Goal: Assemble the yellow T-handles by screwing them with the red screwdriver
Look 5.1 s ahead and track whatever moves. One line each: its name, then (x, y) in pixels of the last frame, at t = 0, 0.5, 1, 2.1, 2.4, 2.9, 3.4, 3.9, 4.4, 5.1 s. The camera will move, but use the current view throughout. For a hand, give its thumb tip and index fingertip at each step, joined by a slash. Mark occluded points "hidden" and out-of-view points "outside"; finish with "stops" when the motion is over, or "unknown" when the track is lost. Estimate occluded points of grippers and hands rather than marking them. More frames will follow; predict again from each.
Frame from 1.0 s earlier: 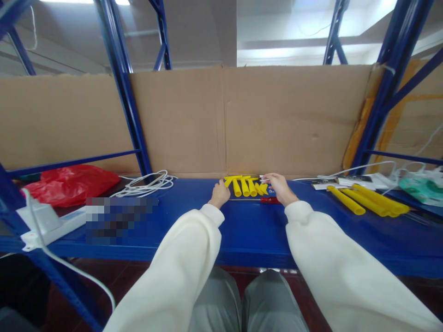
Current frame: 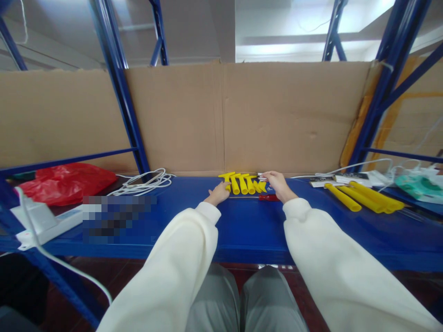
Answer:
yellow T-handle: (343, 197) (353, 204) (296, 171) (246, 188) (241, 187) (212, 172) (216, 184) (219, 191) (221, 193) (226, 196)
black and white packaging card: (322, 183) (323, 182) (292, 162) (242, 175) (237, 174) (238, 184) (245, 177) (255, 171) (280, 169) (272, 172)
left hand: (225, 192)/(231, 183) (224, 185)/(230, 177) (225, 183)/(228, 174) (244, 182)/(243, 182) (234, 174)/(235, 176) (212, 163)/(218, 168) (217, 175)/(208, 169) (218, 175)/(216, 174) (221, 179)/(221, 175) (231, 182)/(231, 177)
right hand: (263, 175)/(261, 175) (321, 188)/(331, 181) (293, 176)/(296, 171) (243, 185)/(247, 171) (246, 176)/(248, 182) (247, 173)/(250, 182) (256, 174)/(257, 177) (265, 169)/(270, 168) (291, 170)/(290, 169) unknown

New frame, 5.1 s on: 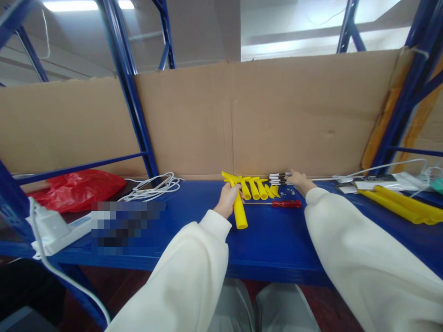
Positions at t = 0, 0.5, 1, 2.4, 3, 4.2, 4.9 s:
red screwdriver: (279, 204) (279, 204) (279, 204) (287, 190) stops
left hand: (242, 187)/(241, 181) (241, 188)/(242, 183) (238, 190)/(239, 186) (240, 195)/(244, 191) (240, 194)/(243, 190) (239, 195)/(244, 191) (242, 196)/(245, 193)

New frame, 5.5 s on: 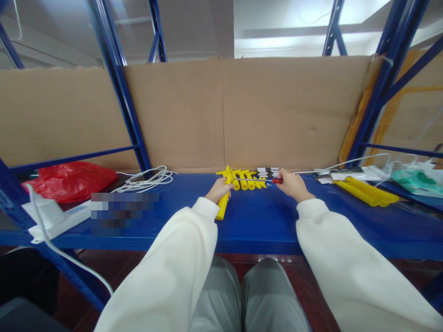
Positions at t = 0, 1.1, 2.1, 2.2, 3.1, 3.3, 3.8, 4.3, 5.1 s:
right hand: (279, 181)/(277, 179) (275, 184)/(275, 183) (275, 186)/(274, 185) (275, 186)/(274, 185) (274, 190)/(272, 189) stops

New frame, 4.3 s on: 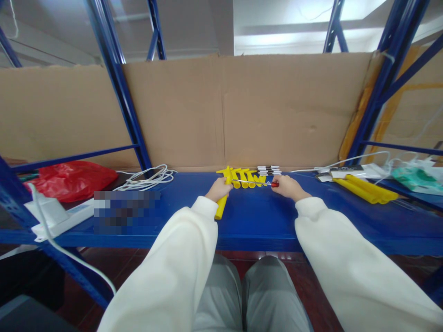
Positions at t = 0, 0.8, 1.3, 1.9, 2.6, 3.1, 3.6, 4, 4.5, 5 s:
right hand: (274, 187)/(272, 187) (274, 188)/(271, 186) (275, 188)/(273, 186) (276, 187)/(272, 186) (271, 189)/(268, 191) (245, 181)/(244, 181) (242, 179)/(240, 182) (242, 181)/(240, 182) (268, 175)/(264, 176) (276, 181)/(274, 181)

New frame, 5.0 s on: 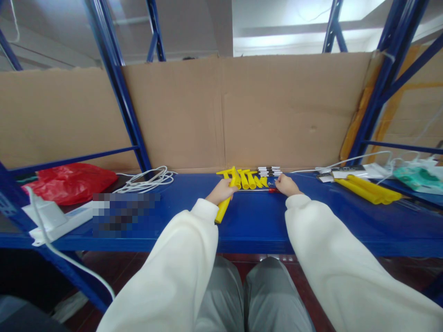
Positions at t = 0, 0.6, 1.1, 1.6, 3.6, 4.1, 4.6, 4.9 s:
red screwdriver: (272, 190) (272, 190) (272, 190) (272, 190) (272, 190) (272, 188) (271, 185) (271, 179)
left hand: (235, 190)/(237, 191) (236, 190)/(237, 191) (236, 190)/(238, 191) (237, 190)/(237, 191) (231, 180)/(233, 178) (231, 181)/(222, 172) (230, 182)/(223, 174) (233, 181)/(226, 174)
right hand: (277, 182)/(275, 182) (279, 181)/(278, 182) (281, 178)/(279, 179) (281, 182)/(276, 180) (276, 185)/(270, 186) (267, 191)/(269, 191) (269, 188)/(270, 188) (267, 181)/(267, 180)

